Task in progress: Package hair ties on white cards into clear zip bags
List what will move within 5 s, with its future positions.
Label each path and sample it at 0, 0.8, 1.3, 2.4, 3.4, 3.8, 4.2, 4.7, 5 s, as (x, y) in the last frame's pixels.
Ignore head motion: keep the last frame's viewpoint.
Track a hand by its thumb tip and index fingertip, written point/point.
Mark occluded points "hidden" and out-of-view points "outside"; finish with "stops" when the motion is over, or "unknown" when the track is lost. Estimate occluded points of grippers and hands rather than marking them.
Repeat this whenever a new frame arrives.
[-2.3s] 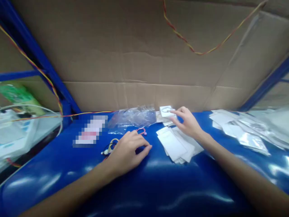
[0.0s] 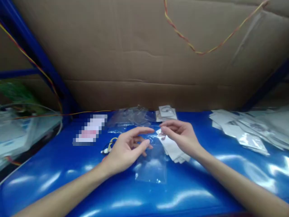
clear zip bag: (151, 159) (146, 152) (146, 154) (146, 155) (140, 159) (139, 160) (139, 163) (146, 174) (146, 173)
white card: (172, 146) (173, 145) (173, 144) (175, 134) (161, 124) (160, 124) (158, 131) (159, 136) (159, 136)
left hand: (152, 142)/(153, 133) (150, 137)/(147, 129) (150, 137)/(148, 129) (150, 139)/(147, 130) (150, 142)/(147, 131) (150, 143)/(148, 130) (152, 145)/(152, 131) (155, 150)/(158, 140) (155, 150)/(158, 141)
right hand: (160, 129)/(160, 128) (166, 144)/(168, 131) (167, 140)/(171, 131) (170, 121)/(170, 121) (169, 124)/(167, 114) (170, 122)/(173, 112) (168, 125)/(164, 114) (168, 126)/(161, 115) (166, 127)/(163, 117)

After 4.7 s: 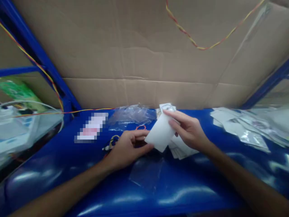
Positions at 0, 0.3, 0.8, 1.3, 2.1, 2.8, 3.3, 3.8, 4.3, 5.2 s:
clear zip bag: (148, 169) (148, 169) (156, 179) (151, 163) (151, 149) (151, 143) (141, 129) (147, 132) (148, 139) (136, 124)
white card: (161, 132) (161, 132) (163, 137) (155, 145) (151, 151) (151, 145) (142, 129) (147, 132) (149, 140) (137, 125)
left hand: (157, 146)/(160, 136) (157, 146)/(160, 137) (160, 155)/(162, 145) (157, 143)/(158, 134) (154, 137)/(151, 123) (150, 130)/(140, 111) (135, 118)/(121, 117) (144, 126)/(138, 117) (148, 133)/(146, 130) (131, 117)/(131, 115)
right hand: (170, 122)/(163, 111) (167, 123)/(165, 114) (167, 124)/(163, 117) (159, 136)/(156, 129) (158, 138)/(156, 133) (159, 132)/(159, 115) (156, 137)/(160, 138) (151, 145)/(149, 124) (151, 141)/(149, 126) (136, 187)/(128, 164)

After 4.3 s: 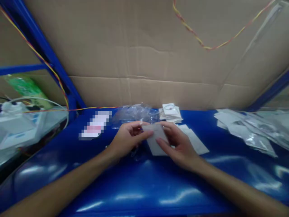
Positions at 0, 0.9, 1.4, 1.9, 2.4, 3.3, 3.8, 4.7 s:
clear zip bag: (154, 138) (142, 123) (140, 121) (153, 147) (157, 153) (162, 171) (160, 157) (160, 158)
white card: (156, 139) (143, 124) (142, 122) (154, 149) (157, 156) (162, 173) (160, 159) (160, 159)
blue hair tie with turquoise flower: (135, 149) (135, 149) (141, 143) (161, 123) (161, 129) (172, 132) (171, 130) (161, 132)
left hand: (154, 132)/(152, 129) (137, 116)/(137, 114) (134, 115)/(133, 111) (157, 134)/(154, 125) (159, 140)/(154, 134) (165, 155)/(163, 151) (162, 144)/(159, 142) (162, 145)/(158, 144)
right hand: (158, 141)/(156, 126) (143, 186)/(133, 162) (151, 159)/(143, 147) (168, 126)/(168, 121) (166, 127)/(162, 118) (167, 121)/(171, 129) (169, 124)/(162, 119) (164, 133)/(166, 132)

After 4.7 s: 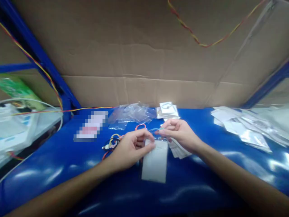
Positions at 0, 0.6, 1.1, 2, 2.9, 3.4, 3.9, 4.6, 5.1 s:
clear zip bag: (154, 159) (154, 159) (154, 160) (154, 156) (156, 155) (155, 156) (147, 160) (149, 150) (153, 143)
white card: (154, 160) (154, 161) (154, 162) (154, 158) (156, 157) (155, 158) (147, 162) (149, 152) (153, 145)
blue hair tie with turquoise flower: (156, 132) (154, 134) (152, 132) (156, 140) (155, 149) (154, 150) (147, 156) (150, 153) (153, 148)
left hand: (157, 145)/(153, 144) (155, 141)/(151, 140) (156, 140)/(149, 139) (154, 139)/(148, 138) (155, 138)/(150, 133) (151, 133)/(148, 134) (151, 132)/(147, 134) (147, 129)/(145, 126) (149, 134)/(148, 124)
right hand: (159, 133)/(161, 131) (156, 142)/(154, 137) (157, 138)/(156, 124) (159, 138)/(159, 120) (158, 140)/(153, 120) (160, 139)/(155, 116) (157, 145)/(153, 117) (158, 136)/(158, 117) (160, 130)/(155, 127)

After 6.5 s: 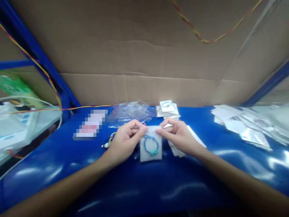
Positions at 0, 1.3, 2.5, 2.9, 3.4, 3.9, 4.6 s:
clear zip bag: (151, 144) (174, 100) (157, 103) stops
white card: (151, 145) (174, 100) (157, 103) stops
blue hair tie with turquoise flower: (151, 145) (172, 101) (156, 105) stops
clear zip bag: hidden hidden hidden (133, 112) (150, 117) (159, 128) (151, 135)
left hand: (151, 128)/(146, 133) (150, 137)/(150, 137) (143, 128)/(141, 125) (144, 130)/(140, 118) (149, 143)/(161, 128) (145, 135)/(149, 131) (145, 120)/(145, 116)
right hand: (155, 131)/(162, 133) (178, 103)/(174, 102) (167, 137)/(170, 121) (164, 133)/(166, 121) (179, 105)/(168, 103) (165, 121)/(162, 109) (168, 119)/(164, 114)

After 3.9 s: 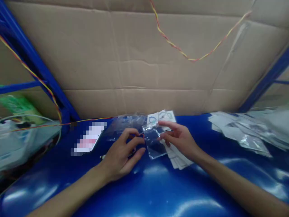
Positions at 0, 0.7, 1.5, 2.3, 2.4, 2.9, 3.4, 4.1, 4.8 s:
clear zip bag: (155, 142) (147, 150) (145, 152) (144, 168) (144, 168) (142, 173) (140, 176) (138, 177) (143, 175)
white card: (178, 149) (178, 149) (177, 145) (159, 141) (159, 139) (153, 130) (149, 137) (149, 137) (146, 151)
left hand: (142, 149)/(146, 145) (140, 135)/(142, 130) (144, 142)/(142, 134) (148, 146)/(146, 147) (147, 145)/(146, 146) (150, 153)/(147, 142) (149, 154)/(149, 142) stops
right hand: (160, 135)/(157, 123) (161, 134)/(158, 128) (174, 138)/(176, 140) (166, 127)/(166, 126) (167, 125)/(167, 125) (167, 124)/(170, 122) (162, 131)/(165, 129) (162, 131)/(164, 127) (157, 141)/(154, 135)

